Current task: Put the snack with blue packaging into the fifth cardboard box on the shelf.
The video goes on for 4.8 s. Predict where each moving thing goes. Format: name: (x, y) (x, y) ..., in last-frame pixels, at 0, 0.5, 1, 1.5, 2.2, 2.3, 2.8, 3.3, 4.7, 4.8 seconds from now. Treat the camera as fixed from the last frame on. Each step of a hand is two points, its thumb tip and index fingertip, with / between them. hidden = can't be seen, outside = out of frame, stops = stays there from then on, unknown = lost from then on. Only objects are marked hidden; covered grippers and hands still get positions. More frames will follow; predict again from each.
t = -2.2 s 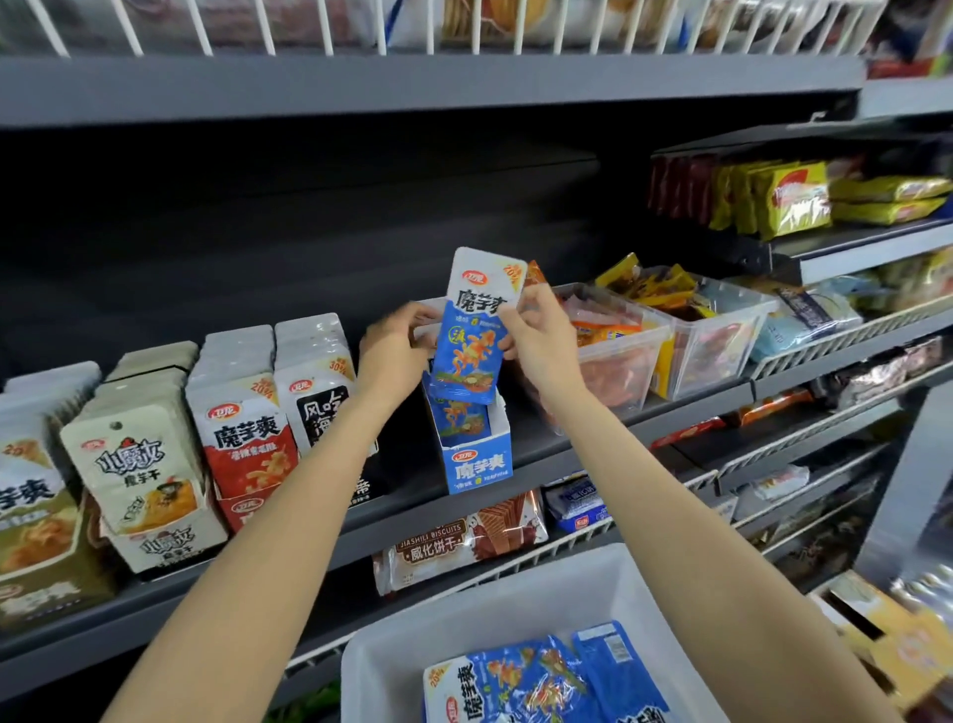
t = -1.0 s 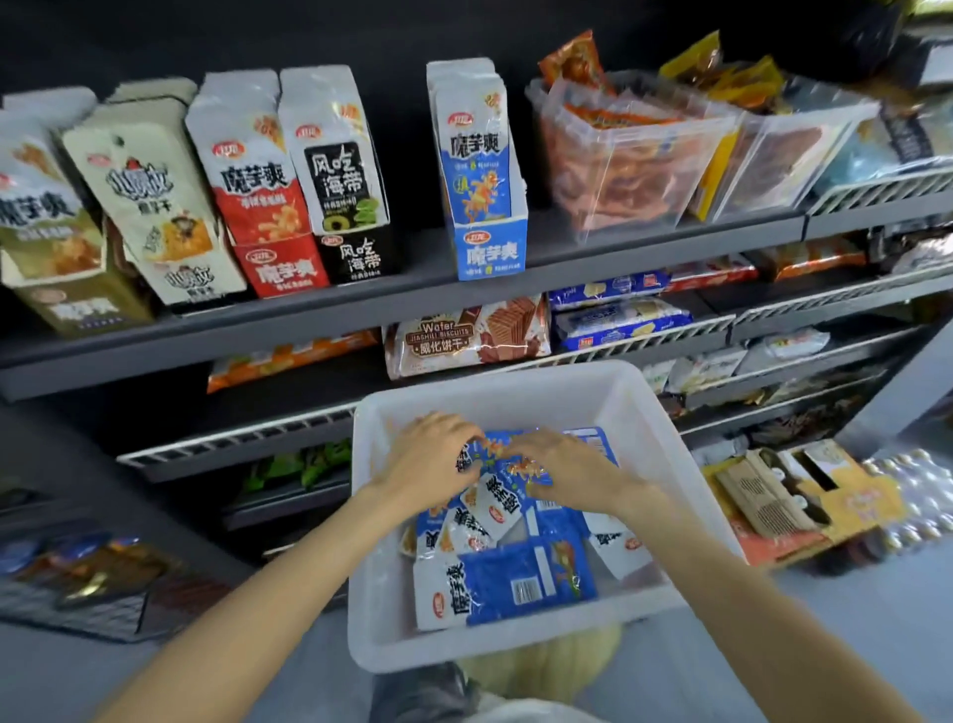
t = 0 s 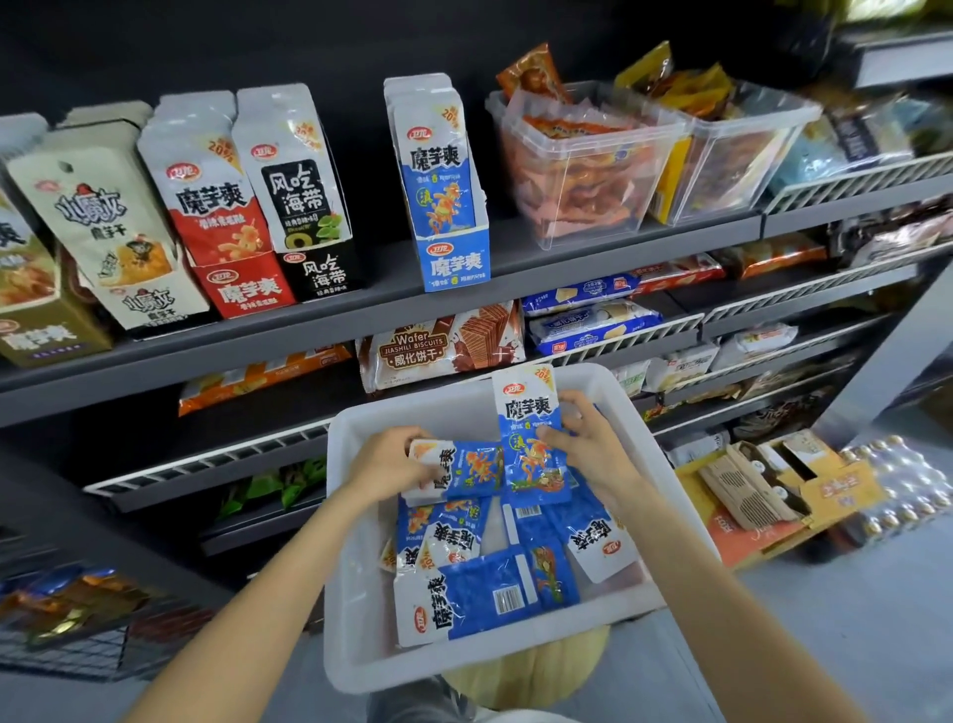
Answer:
blue snack packet: (454, 467) (394, 281) (417, 74) (435, 190) hidden hidden hidden hidden hidden hidden
blue snack packet: (530, 432) (535, 311) (550, 94) (488, 87) (438, 181) stops
blue snack packet: hidden (456, 467) (456, 467) (456, 467) (456, 467) (456, 467) (463, 476) (464, 471) (440, 447) (433, 430)
blue snack packet: (588, 529) (588, 529) (588, 529) (588, 529) (588, 529) (588, 529) (578, 521) (558, 481) (505, 461) (511, 432)
left hand: (442, 470)/(439, 450) (412, 241)/(417, 224) (408, 9)/(390, 45) (420, 143)/(411, 110) (435, 203)/(439, 174) (447, 271)/(454, 258) (464, 503)/(451, 447) (456, 503)/(443, 453) (431, 451)/(421, 432) (418, 420)/(414, 408)
right hand: (535, 428)/(543, 408) (541, 295)/(551, 296) (585, 85)/(588, 89) (527, 81)/(529, 64) (496, 208)/(500, 174) (516, 269)/(509, 254) (547, 503)/(561, 473) (583, 500)/(577, 483) (530, 433)/(534, 432) (533, 405)/(534, 399)

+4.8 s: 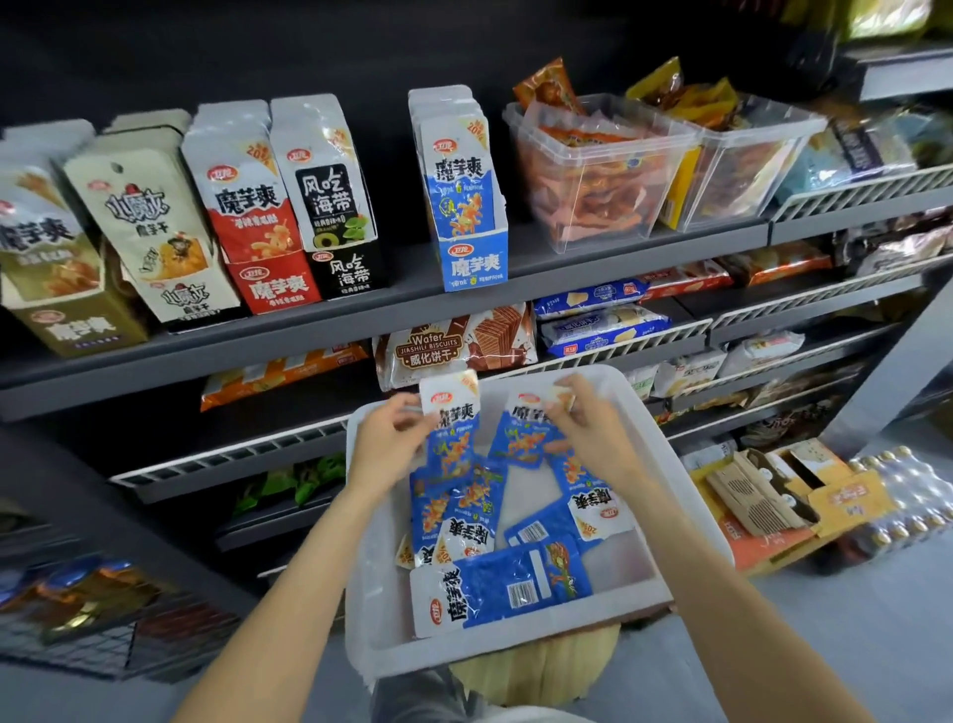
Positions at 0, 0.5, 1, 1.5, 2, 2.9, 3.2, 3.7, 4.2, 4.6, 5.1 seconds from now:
blue snack packet: (450, 425) (393, 268) (396, 86) (456, 184) (457, 190) (457, 190) (457, 190) (457, 190) (457, 190) (457, 190) hidden
blue snack packet: (527, 426) (513, 89) (470, 181) hidden hidden hidden hidden hidden hidden hidden hidden
blue snack packet: (472, 516) (472, 516) (472, 516) (472, 516) (472, 516) (463, 498) (451, 491) (445, 489) (405, 318) (434, 76) (441, 168)
blue snack packet: (588, 495) (588, 495) (588, 495) (588, 495) (588, 495) (554, 465) (556, 462) (556, 474) (565, 300) (590, 115) (494, 117)
left hand: (436, 415)/(431, 404) (364, 241)/(357, 229) (355, 61)/(346, 56) (442, 175)/(420, 135) (465, 405)/(469, 391) (473, 513)/(457, 461) (459, 496)/(446, 458) (450, 537)/(440, 470) (415, 261)/(411, 250) (418, 39)/(405, 28) (411, 161)/(417, 121)
right hand: (547, 402)/(548, 396) (553, 73)/(568, 72) (496, 132)/(506, 100) (502, 180)/(491, 146) (560, 419)/(551, 408) (561, 479)/(573, 463) (585, 472)/(577, 448) (551, 453)/(556, 431) (593, 276)/(593, 250) (636, 111)/(639, 102) (520, 89)/(529, 83)

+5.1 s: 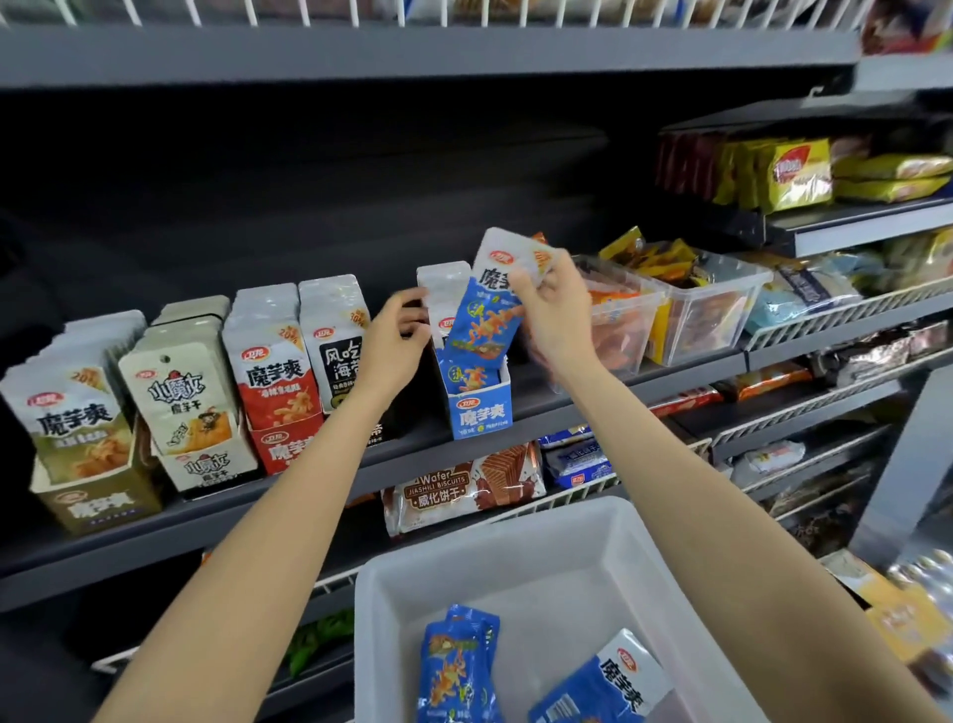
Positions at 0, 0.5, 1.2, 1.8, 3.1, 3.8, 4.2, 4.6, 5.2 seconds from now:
blue snack packet: (493, 298) (467, 348) (467, 348) (467, 348) (467, 348) hidden hidden hidden hidden
blue snack packet: outside outside outside (528, 662) (450, 502) (396, 363) (443, 325) (498, 292) (473, 341)
blue snack packet: hidden hidden hidden hidden (539, 515) (475, 313) (475, 364) (475, 364) hidden
left hand: (420, 328)/(425, 295) (445, 378)/(440, 346) outside/(484, 652) (461, 668)/(486, 621) (436, 477)/(419, 441) (387, 333)/(386, 309) (473, 308)/(452, 276) (482, 280)/(481, 289) (455, 359)/(401, 300)
right hand: (513, 275)/(520, 269) (506, 367)/(514, 333) outside/(535, 722) (553, 672)/(523, 619) (560, 504)/(565, 494) (494, 313)/(502, 306) (492, 326)/(501, 305) (500, 304)/(510, 294) (496, 349)/(509, 313)

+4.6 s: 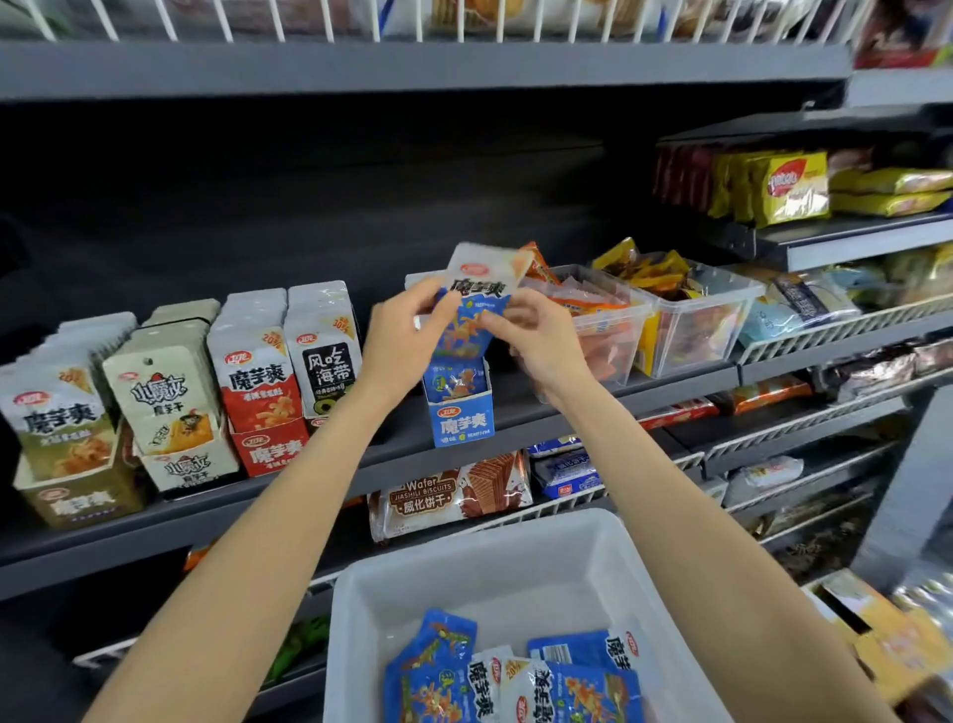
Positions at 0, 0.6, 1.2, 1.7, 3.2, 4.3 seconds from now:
blue snack packet: (475, 303) (455, 350) (455, 350) (455, 350) (455, 350) hidden
blue snack packet: (454, 693) (454, 693) (454, 693) (461, 686) (430, 345) (438, 360)
blue snack packet: (573, 696) (573, 696) (573, 696) (569, 661) (544, 324) (476, 316)
left hand: (460, 291)/(461, 299) (437, 367)/(385, 308) (460, 678)/(460, 630) (463, 703)/(460, 640) (428, 352)/(411, 325) (422, 343)/(421, 340)
right hand: (481, 314)/(491, 304) (478, 358)/(492, 322) (545, 673)/(538, 638) (569, 645)/(571, 621) (571, 318)/(563, 333) (504, 305)/(499, 314)

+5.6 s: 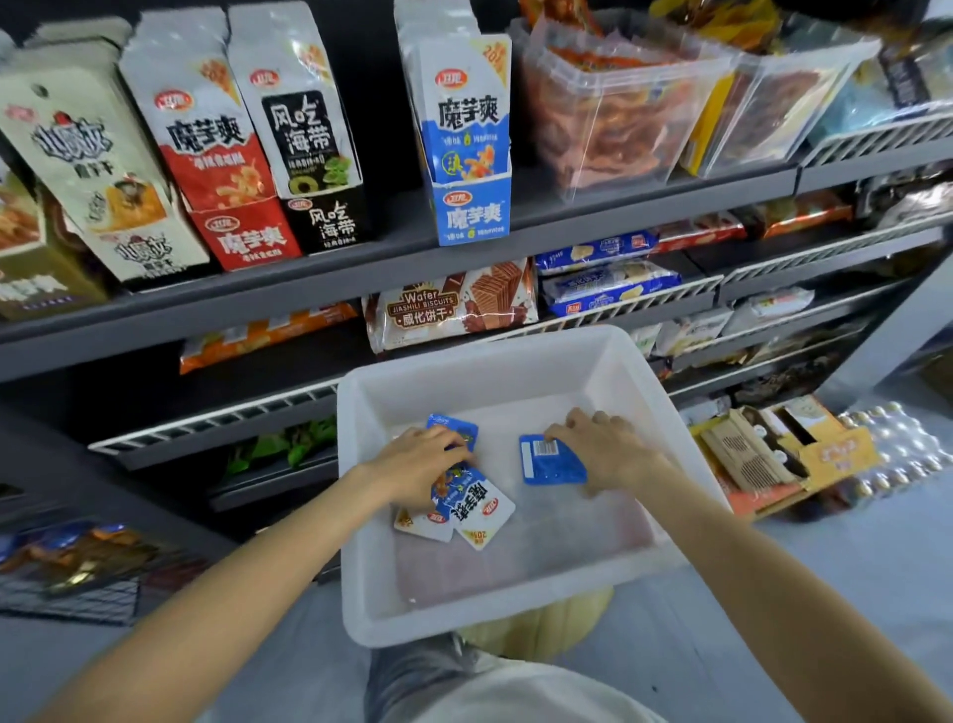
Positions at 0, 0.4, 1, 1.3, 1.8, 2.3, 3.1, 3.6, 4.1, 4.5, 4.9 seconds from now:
blue snack packet: (468, 498) (475, 485) (434, 342) (426, 256) (454, 59) (464, 119) hidden hidden hidden hidden hidden
blue snack packet: (569, 459) (551, 433) (583, 336) (584, 271) (625, 133) (606, 88) (462, 116) (462, 124) stops
blue snack packet: (433, 484) (433, 484) (433, 484) (433, 484) (433, 484) (433, 484) (433, 484) (433, 484) (443, 490) (459, 409) (541, 50)
left hand: (453, 500)/(477, 453) (465, 502)/(485, 451) (428, 346)/(427, 330) (421, 268)/(408, 243) (438, 73)/(421, 53) (453, 162)/(425, 124) (436, 177)/(421, 124) (371, 328)/(373, 309) (359, 444)/(341, 401) (352, 392)/(340, 353) (409, 176)/(405, 139)
right hand: (588, 490)/(554, 432) (579, 438)/(561, 420) (597, 358)/(609, 330) (602, 292)/(610, 280) (646, 163)/(664, 154) (631, 62)/(674, 30) (480, 119)/(464, 109) (464, 353)/(463, 346) (450, 465)/(399, 463) (472, 402)/(485, 402) (558, 96)/(564, 83)

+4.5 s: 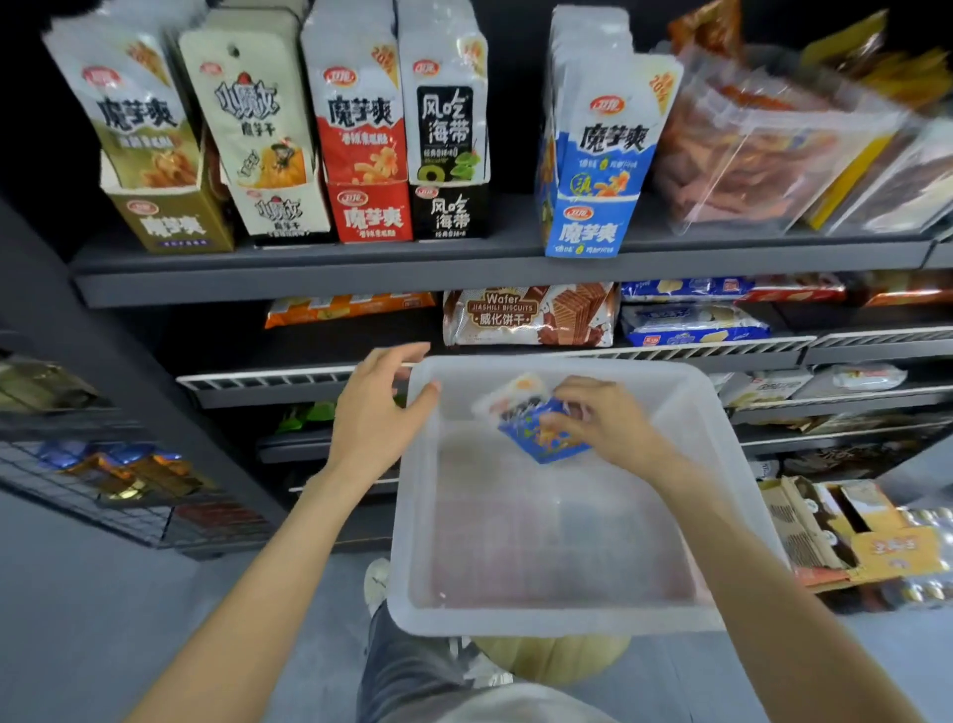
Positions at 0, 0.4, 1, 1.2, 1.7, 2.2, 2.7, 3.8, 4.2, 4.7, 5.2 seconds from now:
blue snack packet: (533, 419) (740, 84) (619, 130) (624, 128) (635, 120) (625, 72) stops
left hand: (432, 380)/(428, 340) (541, 183)/(544, 147) (582, 179)/(559, 105) (600, 177)/(564, 60) (611, 171)/(610, 54) (627, 157)/outside (621, 166)/(545, 25) (586, 53)/(571, 2) (563, 59)/(533, 36) (570, 49)/outside (562, 74)/(532, 4)
right hand: (541, 414)/(554, 416) (719, 131)/(731, 119) (616, 167)/(645, 143) (622, 102)/(686, 48) (638, 116)/(645, 72) (643, 31)/outside (639, 57)/(617, 40) (615, 40)/(613, 23) (635, 37)/(644, 29) (596, 40)/(588, 7) (581, 37)/outside

